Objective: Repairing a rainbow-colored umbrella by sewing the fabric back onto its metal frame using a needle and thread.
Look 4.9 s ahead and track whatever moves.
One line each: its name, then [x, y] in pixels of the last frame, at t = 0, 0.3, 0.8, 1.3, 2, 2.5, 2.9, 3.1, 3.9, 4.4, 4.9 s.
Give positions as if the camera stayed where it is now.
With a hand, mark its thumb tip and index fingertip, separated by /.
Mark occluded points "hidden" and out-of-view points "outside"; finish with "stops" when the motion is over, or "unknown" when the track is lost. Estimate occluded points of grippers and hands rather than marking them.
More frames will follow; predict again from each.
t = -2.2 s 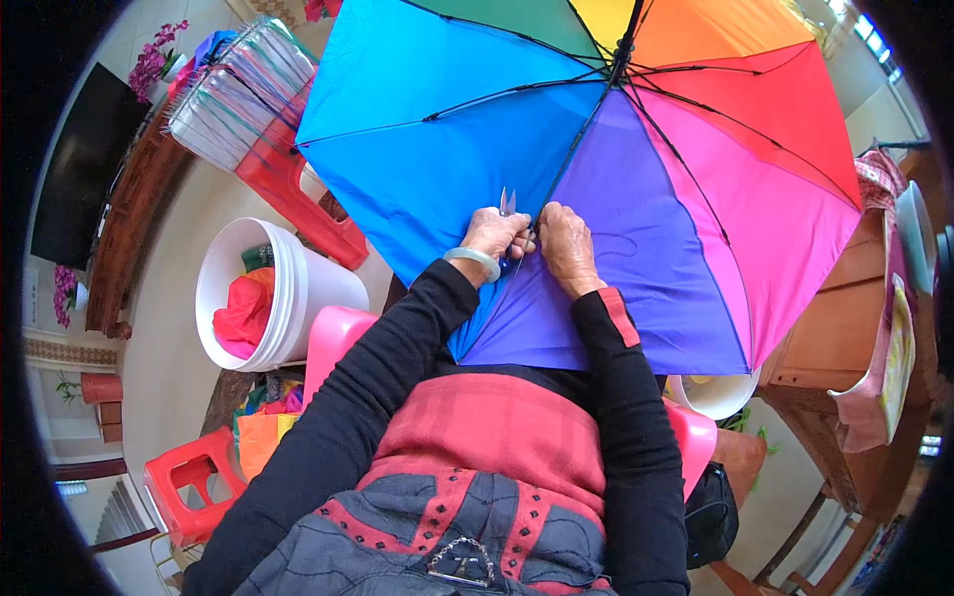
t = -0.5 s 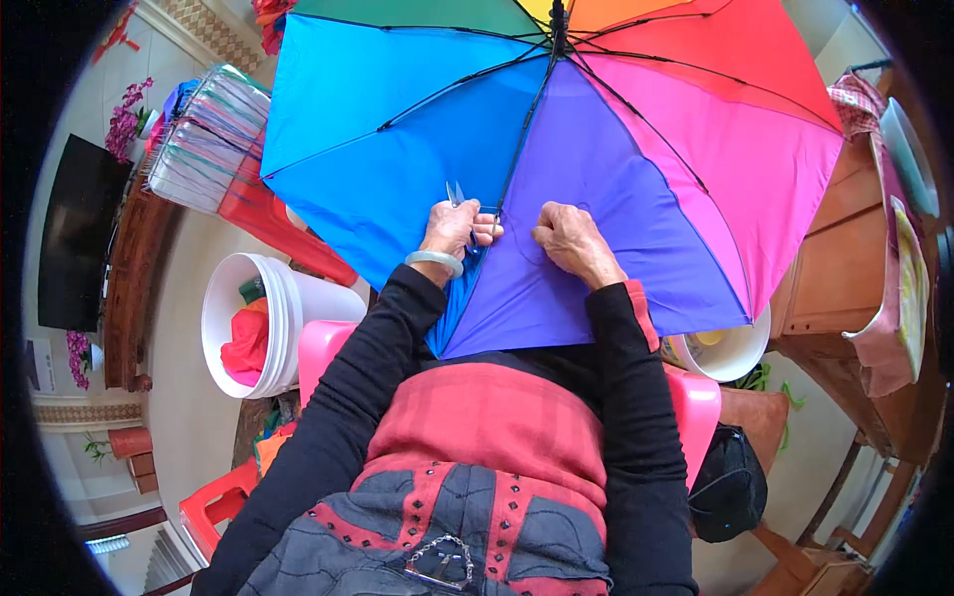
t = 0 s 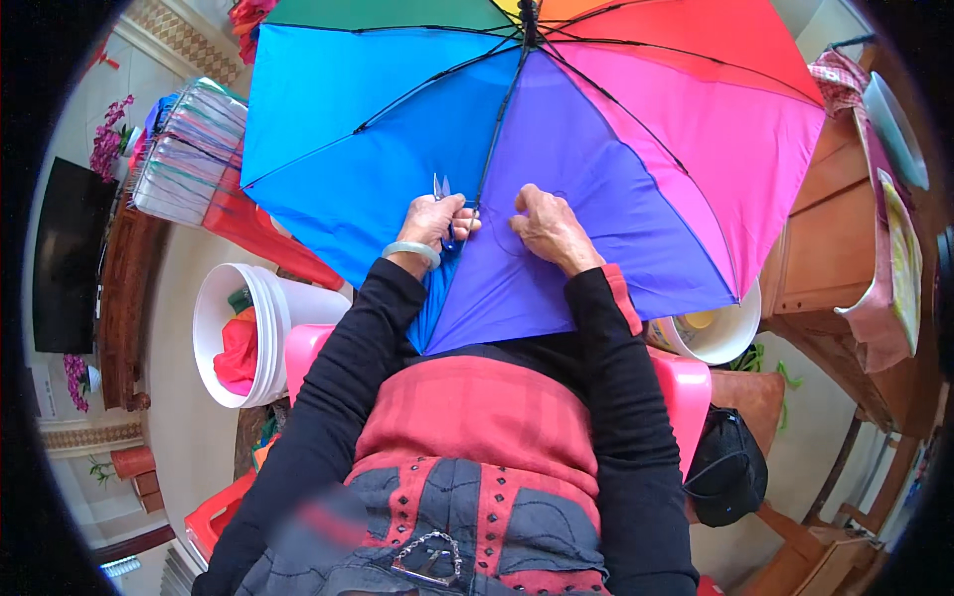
rainbow umbrella: [525, 92] [525, 91] [525, 93] [513, 92] [554, 76] [552, 78] [526, 63] stops
small thread snips: [443, 194] [452, 191] [459, 192] [457, 193] [431, 160] [424, 143] [418, 127] [413, 127] [436, 148] [461, 152] hidden
sewing needle with thread: [511, 216] [485, 195] [491, 211] hidden hidden hidden [498, 144] [453, 156] [667, 123] [690, 135] [713, 32]
left hand: [460, 194]/[464, 205] [470, 195]/[471, 204] [480, 197]/[480, 206] [482, 200]/[483, 206] [437, 170]/[438, 166] [462, 160]/[456, 163] [440, 132]/[443, 138] [435, 131]/[438, 137] [443, 159]/[442, 169] [453, 163]/[439, 163] [458, 144]/[460, 142]
right hand: [518, 214]/[526, 213] [497, 183]/[504, 188] [507, 199]/[505, 206] [847, 106]/[845, 120] outside outside [509, 145]/[502, 138] [461, 171]/[459, 162] [683, 104]/[683, 102] [706, 118]/[705, 117] [738, 16]/[735, 13]

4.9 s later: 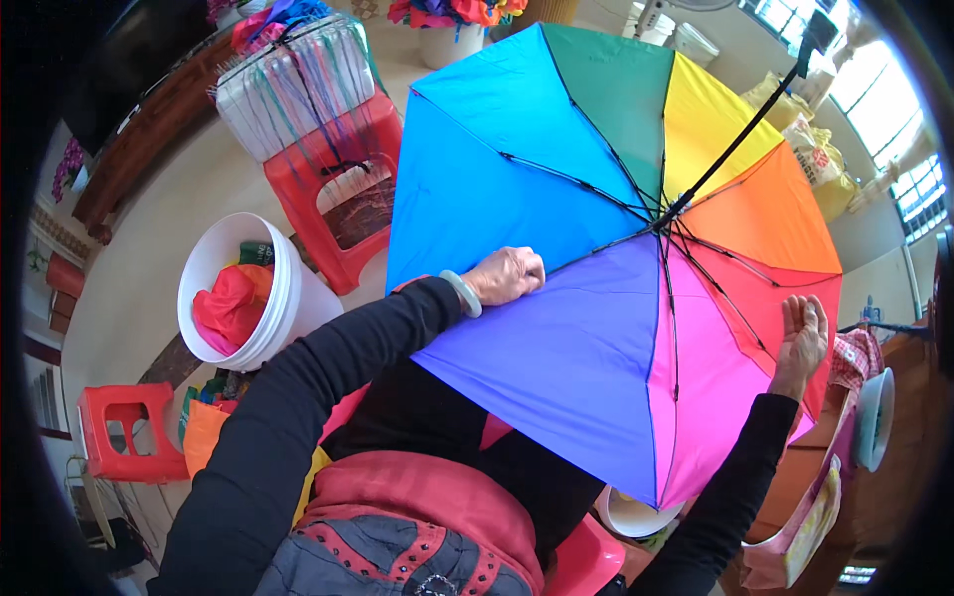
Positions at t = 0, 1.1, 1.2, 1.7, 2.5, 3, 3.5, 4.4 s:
rainbow umbrella: [634, 247] [612, 242] [613, 243] [612, 242] [605, 241] [602, 237] [598, 238] [613, 238]
small thread snips: hidden [522, 248] [526, 250] [528, 247] [532, 241] [540, 265] [531, 275] hidden
sewing needle with thread: [784, 305] [775, 248] [774, 242] [776, 293] [637, 289] [542, 288] [547, 291] [564, 289]
left hand: [539, 278]/[541, 276] [532, 267]/[527, 275] [536, 270]/[531, 276] [533, 286]/[527, 286] [542, 264]/[539, 267] [527, 285]/[524, 278] [507, 282]/[507, 282] [532, 300]/[523, 299]
right hand: [811, 306]/[811, 299] [779, 212]/[768, 198] [813, 234]/[804, 217] [810, 292]/[803, 274] [586, 303]/[577, 296] [552, 287]/[555, 286] [551, 289]/[554, 297] [574, 288]/[574, 290]

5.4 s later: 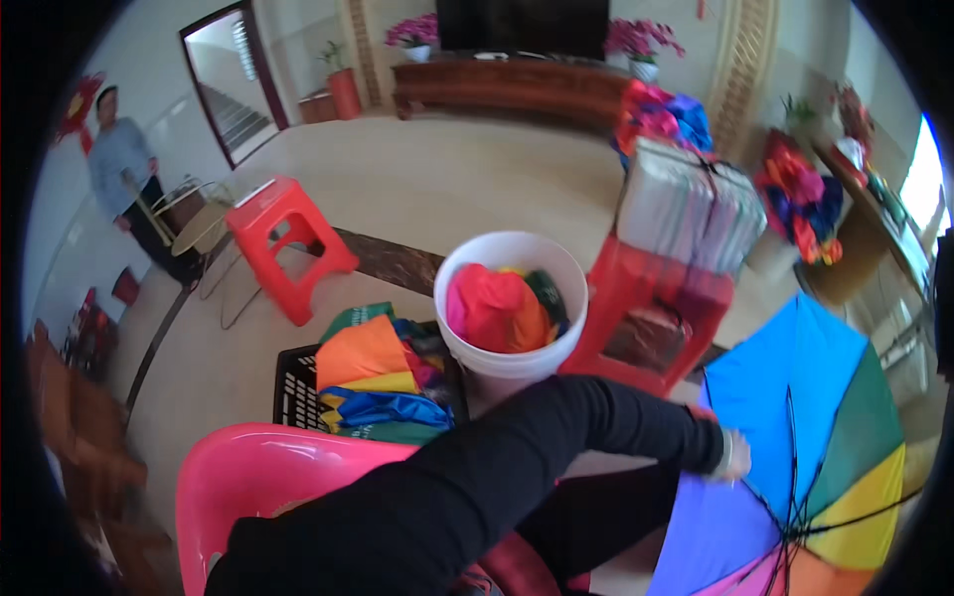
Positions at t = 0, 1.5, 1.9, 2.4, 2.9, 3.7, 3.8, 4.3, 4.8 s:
rainbow umbrella: [790, 484] [795, 507] [789, 494] [782, 499] [776, 511] [752, 525] stops
small thread snips: hidden [692, 532] [679, 530] [675, 534] [674, 541] [665, 507] stops
sewing needle with thread: hidden hidden hidden hidden hidden [687, 537] [682, 532] [661, 525] [652, 525]
left hand: [717, 478]/[719, 470] [688, 528]/[686, 522] [672, 520]/[666, 517] [667, 531]/[662, 526] [656, 543]/[651, 539] [659, 521]/[645, 526] stops
right hand: [765, 508]/[764, 506] outside outside outside outside [679, 546]/[680, 546] [678, 540]/[676, 540] [659, 532]/[659, 531] [658, 528]/[657, 531]

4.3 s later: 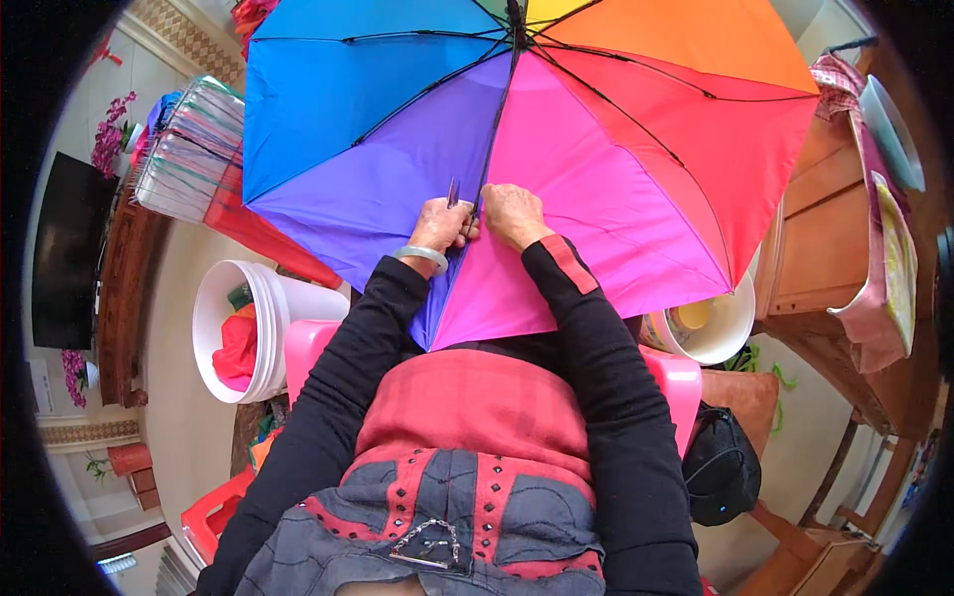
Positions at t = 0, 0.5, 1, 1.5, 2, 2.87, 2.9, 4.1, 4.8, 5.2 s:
rainbow umbrella: [516, 92] [516, 91] [513, 93] [514, 95] [518, 94] [512, 90] [510, 88] [494, 89] stops
small thread snips: [453, 197] [448, 200] [452, 198] [434, 201] [444, 197] [461, 200] [462, 197] [472, 191] stops
sewing needle with thread: [481, 203] [479, 213] [479, 211] [484, 210] [480, 208] [504, 209] [503, 207] [528, 205] [512, 211] [530, 187]
left hand: [470, 203]/[473, 219] [470, 205]/[471, 218] [471, 203]/[471, 214] [456, 203]/[463, 215] [462, 201]/[464, 212] [479, 202]/[481, 215] [481, 202]/[482, 215] [487, 202]/[492, 216] stops
right hand: [489, 207]/[492, 205] [483, 208]/[491, 208] [485, 202]/[491, 206] [488, 203]/[487, 208] [481, 200]/[482, 211] [517, 194]/[516, 200] [512, 204]/[511, 209] [533, 195]/[538, 191] [512, 199]/[516, 194] [530, 176]/[534, 176]

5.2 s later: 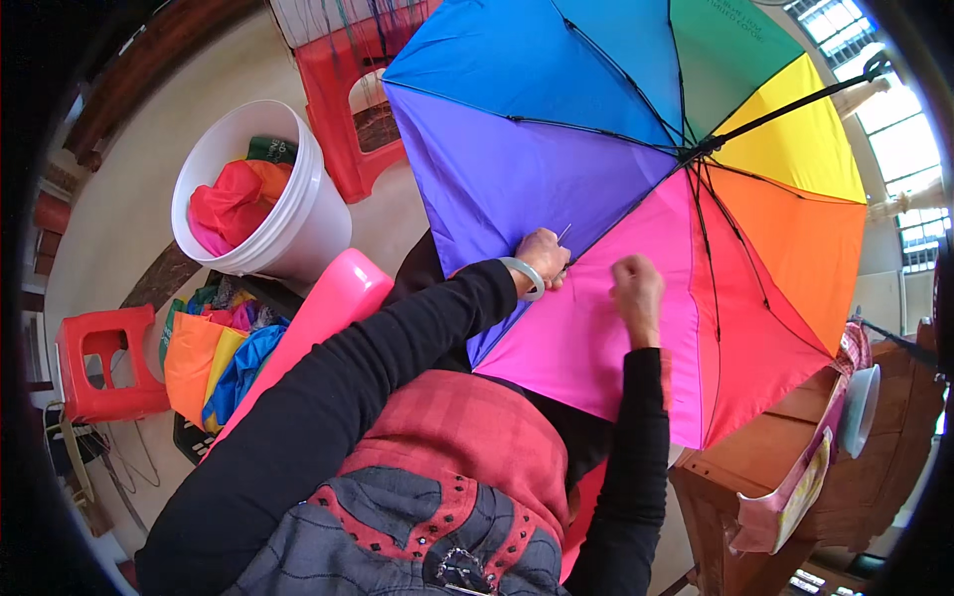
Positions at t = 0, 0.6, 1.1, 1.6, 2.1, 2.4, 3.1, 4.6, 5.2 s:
rainbow umbrella: [648, 182] [649, 178] [661, 181] [662, 177] [658, 178] [655, 179] [658, 186] [654, 161] [660, 182]
small thread snips: [560, 237] [568, 235] [551, 242] [547, 238] [549, 235] [549, 237] [539, 229] [538, 224] [563, 237]
sewing needle with thread: [611, 273] [596, 281] [584, 288] [559, 271] [565, 265] [564, 264] [561, 270] [616, 261] [748, 406]
left hand: [568, 254]/[562, 269] [574, 253]/[559, 269] [558, 256]/[553, 270] [556, 252]/[553, 266] [561, 251]/[555, 264] [560, 251]/[554, 264] [550, 246]/[548, 255] [548, 241]/[545, 251] [566, 267]/[558, 268]
right hand: [618, 266]/[620, 267] [822, 421]/[820, 420] [595, 283]/[595, 280] [565, 274]/[572, 273] [573, 264]/[575, 267] [572, 267]/[577, 265] [572, 284]/[583, 273] [624, 259]/[623, 266] [804, 396]/[800, 397]

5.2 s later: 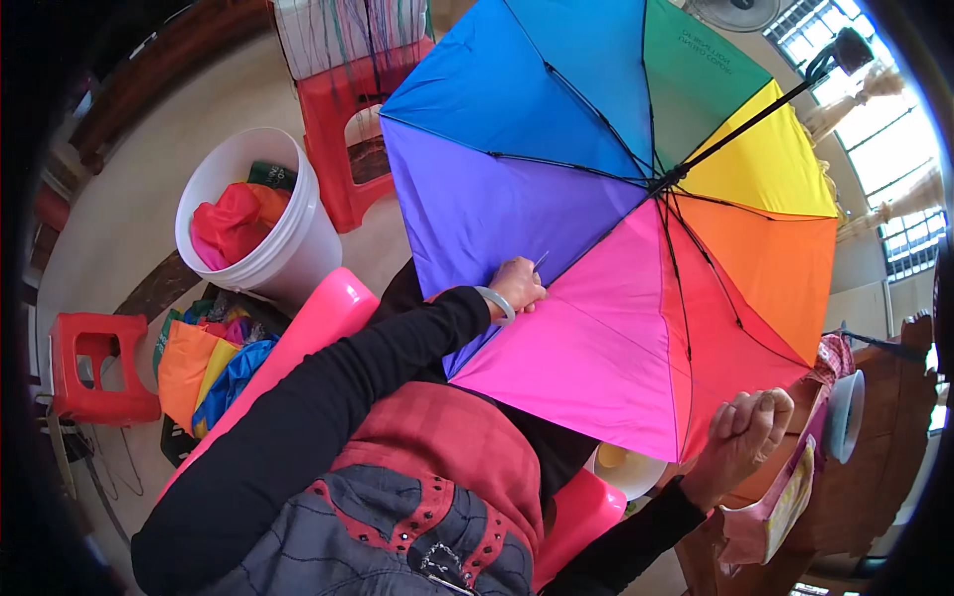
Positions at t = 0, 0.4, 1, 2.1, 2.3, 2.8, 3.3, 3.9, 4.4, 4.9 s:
small thread snips: [538, 264] [545, 267] [542, 244] [543, 260] [546, 257] [547, 260] [560, 276] [529, 241] [540, 249] [546, 260]
sewing needle with thread: [715, 408] [754, 369] hidden [646, 305] [576, 283] [556, 287] [604, 287] [544, 297] [598, 268] [727, 337]
left hand: [542, 292]/[534, 292] [535, 279]/[530, 276] [550, 268]/[545, 273] [540, 268]/[530, 267] [540, 269]/[530, 267] [541, 281]/[529, 272] [553, 283]/[547, 272] [538, 256]/[535, 261] [538, 261]/[534, 263] [541, 275]/[535, 278]
right hand: [772, 395]/[769, 396] [808, 357]/[805, 350] [631, 306]/[628, 297] [674, 295]/[674, 289] [587, 278]/[586, 275] [554, 287]/[562, 288] [614, 288]/[620, 292] [549, 299]/[547, 295] [633, 260]/[629, 257] [759, 335]/[757, 323]

